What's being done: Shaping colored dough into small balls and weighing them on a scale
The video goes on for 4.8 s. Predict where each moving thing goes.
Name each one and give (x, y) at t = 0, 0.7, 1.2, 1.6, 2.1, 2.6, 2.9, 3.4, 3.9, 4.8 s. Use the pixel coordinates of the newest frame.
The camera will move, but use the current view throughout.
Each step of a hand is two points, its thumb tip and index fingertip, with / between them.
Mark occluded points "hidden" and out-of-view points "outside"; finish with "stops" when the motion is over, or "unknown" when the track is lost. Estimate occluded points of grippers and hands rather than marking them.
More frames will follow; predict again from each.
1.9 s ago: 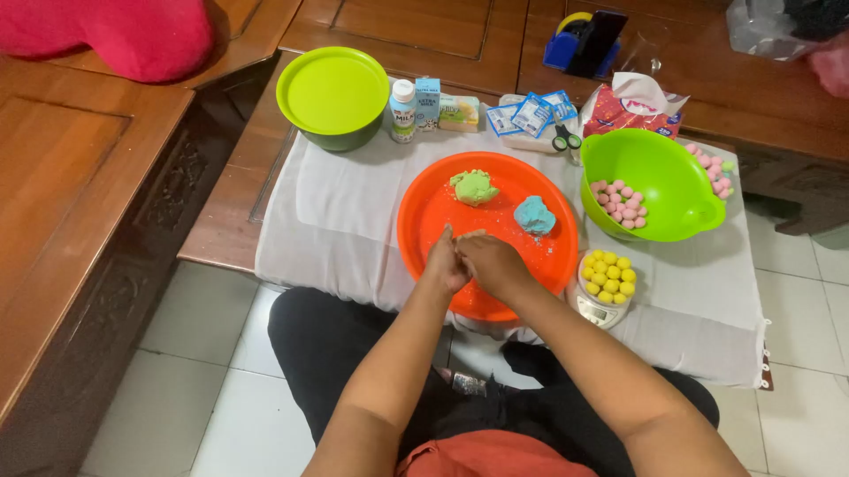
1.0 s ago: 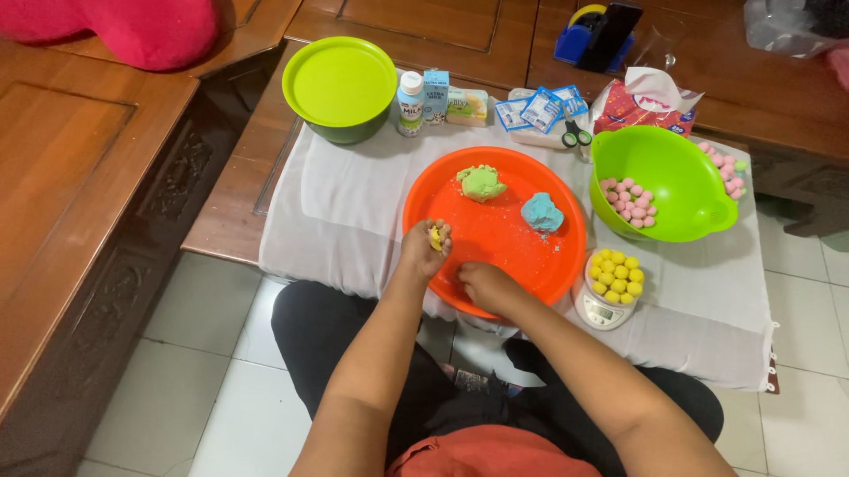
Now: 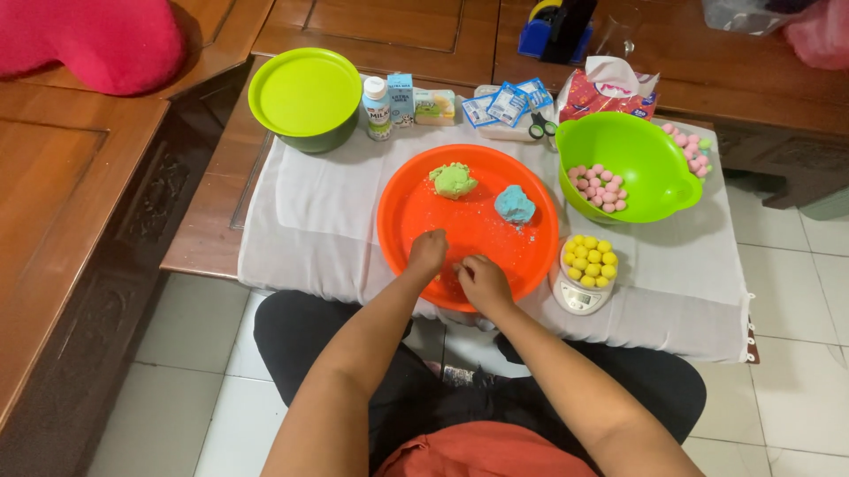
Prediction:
round orange tray: (468, 227) (468, 227) (468, 227) (468, 227) (468, 227) (468, 227) (468, 227) (469, 234) (458, 221) (443, 213)
small yellow dough scrap: hidden hidden hidden hidden hidden hidden (448, 231) (382, 191) stops
green dough lump: (452, 180) (452, 180) (452, 180) (452, 180) (452, 180) (452, 180) (452, 180) (452, 180) (452, 180) (486, 191)
left hand: (444, 230)/(448, 251) (436, 232)/(445, 230) (449, 254)/(438, 254) (446, 275)/(433, 272) (448, 287)/(449, 279) (440, 213)/(466, 228) (422, 215)/(450, 211) (401, 205)/(374, 205) (395, 166)/(387, 168) (474, 195)/(462, 190)
right hand: (461, 269)/(460, 272) (463, 274)/(461, 274) (464, 272)/(462, 271) (466, 272)/(457, 263) (468, 269)/(469, 274) (454, 249)/(452, 225) (462, 239)/(461, 210) (520, 204)/(539, 184) (523, 196)/(543, 198) (505, 273)/(516, 243)

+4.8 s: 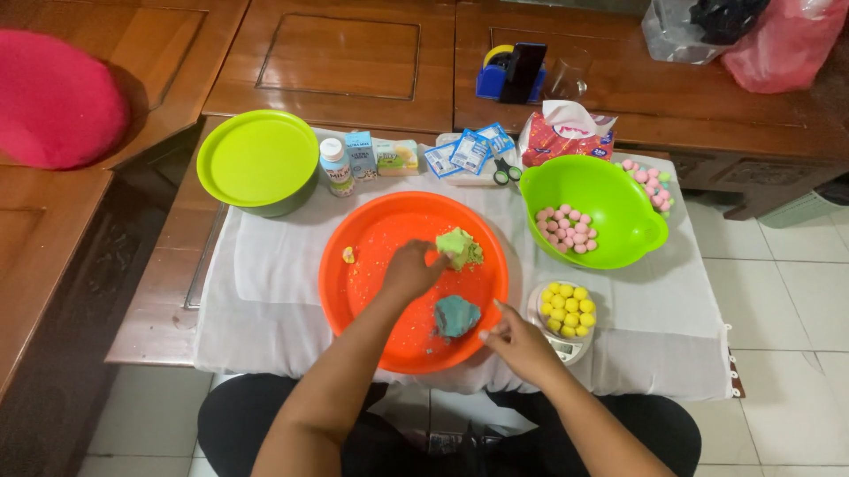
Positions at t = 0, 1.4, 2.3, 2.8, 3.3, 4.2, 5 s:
large blue dough lump: (456, 315) (410, 341) (388, 350) (376, 355) stops
smaller blue dough chunk: hidden hidden (455, 326) (478, 296) (475, 304) (439, 319) (458, 319)
green dough lump: (458, 248) (460, 265) stops
left hand: (445, 257)/(433, 249) (402, 300)/(417, 306) (424, 312)/(408, 302) (456, 306)/(447, 289) (456, 359)/(439, 356) (430, 293)/(429, 310) (437, 300)/(441, 344)
right hand: (485, 340)/(494, 303) (419, 327)/(422, 305) (462, 317)/(462, 303) (488, 287)/(492, 275) (487, 296)/(488, 283) (443, 320)/(441, 301) (463, 318)/(459, 300)

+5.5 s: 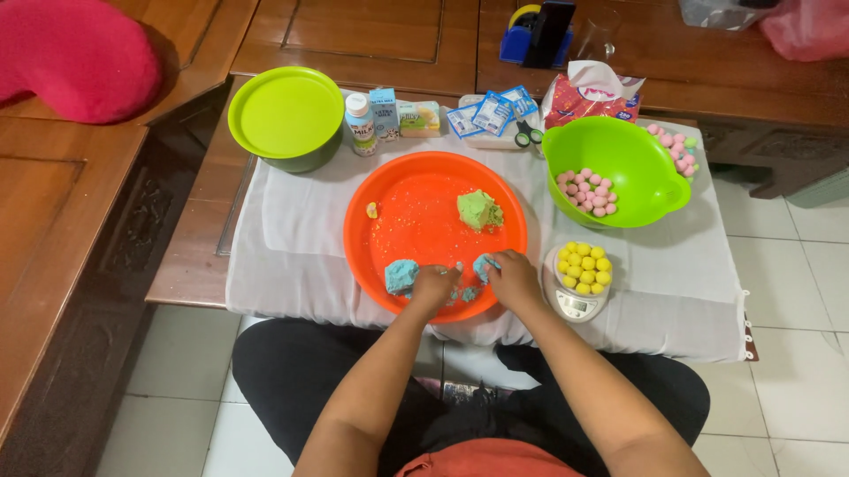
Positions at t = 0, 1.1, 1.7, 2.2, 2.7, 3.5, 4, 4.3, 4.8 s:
smaller blue dough chunk: (484, 266) (490, 270) (490, 270) (463, 277) hidden hidden hidden hidden (477, 277)
left hand: (461, 267)/(456, 284) (443, 264)/(448, 268) (446, 248)/(466, 278) (448, 257)/(458, 284) (454, 276)/(456, 275) (443, 262)/(446, 280) (445, 266)/(452, 280) (447, 276)/(449, 269) (444, 272)/(452, 276)
right hand: (490, 269)/(489, 258) (460, 301)/(461, 298) (464, 295)/(452, 273) (460, 282)/(461, 270) (468, 268)/(465, 250) (458, 274)/(477, 281) (464, 273)/(469, 260) stops

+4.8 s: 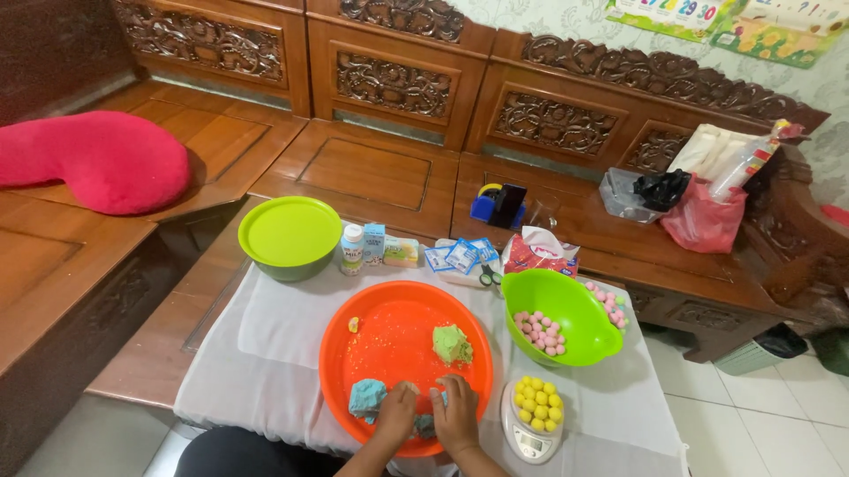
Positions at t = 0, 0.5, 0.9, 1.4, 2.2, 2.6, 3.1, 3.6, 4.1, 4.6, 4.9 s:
left hand: (411, 390)/(418, 396) (409, 384)/(415, 388) (406, 377)/(418, 397) (408, 395)/(417, 401) (408, 368)/(419, 393) (423, 375)/(428, 399) (410, 380)/(411, 403) (418, 396)/(419, 376) (380, 361)/(389, 363) (398, 371)/(402, 382) (416, 387)/(418, 369)
right hand: (432, 392)/(438, 379) (434, 392)/(440, 379) (434, 392)/(439, 379) (432, 391)/(438, 377) (438, 391)/(439, 378) (427, 410)/(426, 395) (432, 411)/(437, 419) (431, 414)/(440, 412) (423, 395)/(414, 384) (421, 421)/(421, 419) (440, 420)/(434, 407)

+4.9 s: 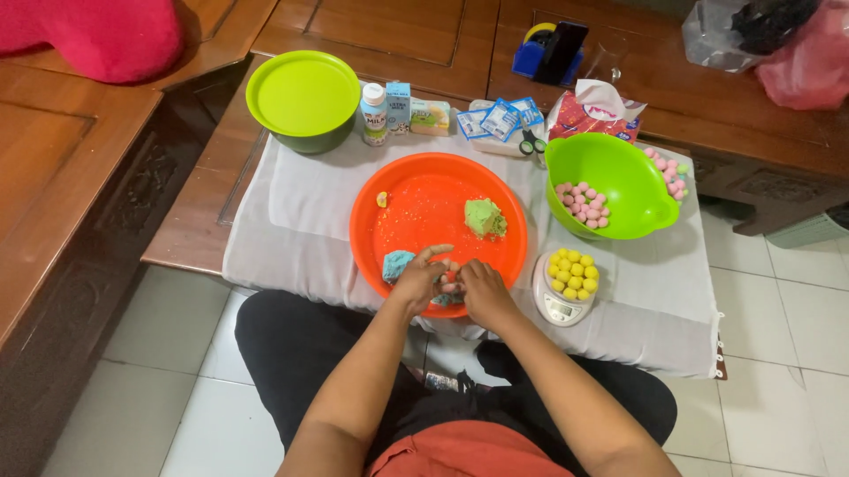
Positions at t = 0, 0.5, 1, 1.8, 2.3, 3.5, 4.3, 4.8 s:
small blue dough ball: (430, 267) (441, 265) hidden hidden (451, 257) (458, 242) (463, 239) (468, 239)
left hand: (446, 264)/(447, 246) (436, 242)/(447, 255) (444, 262)/(448, 262) (434, 243)/(441, 263) (442, 239)/(458, 250) (452, 230)/(456, 247) (445, 225)/(466, 244) (459, 227)/(469, 243)
right hand: (469, 294)/(464, 283) (474, 270)/(472, 259) (472, 271)/(470, 260) (473, 265)/(473, 253) (451, 267)/(452, 249) (460, 244)/(459, 234) (457, 248)/(465, 227) (470, 243)/(472, 224)

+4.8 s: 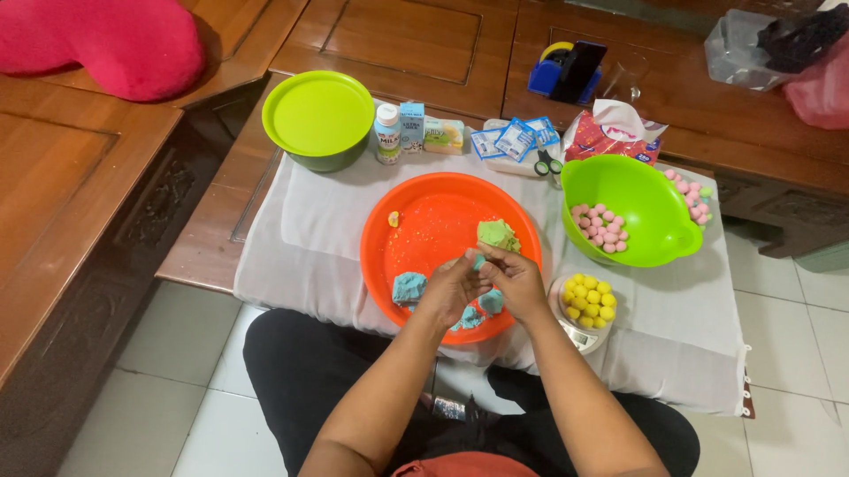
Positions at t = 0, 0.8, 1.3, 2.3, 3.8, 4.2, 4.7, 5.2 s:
small blue dough ball: (478, 261) (469, 259) (473, 263) (502, 271) (597, 295) stops
left hand: (469, 249)/(479, 265) (448, 246)/(476, 258) (463, 250)/(474, 264) (437, 248)/(470, 265) (459, 269)/(468, 280) (466, 275)/(460, 300) (464, 278)/(459, 293) (456, 263)/(463, 278)
right hand: (480, 266)/(482, 246) (476, 260)/(476, 246) (475, 264)/(476, 253) (502, 282)/(505, 256) (516, 301)/(513, 284) (476, 313)/(474, 308) (478, 310)/(476, 312) (476, 288)/(474, 286)

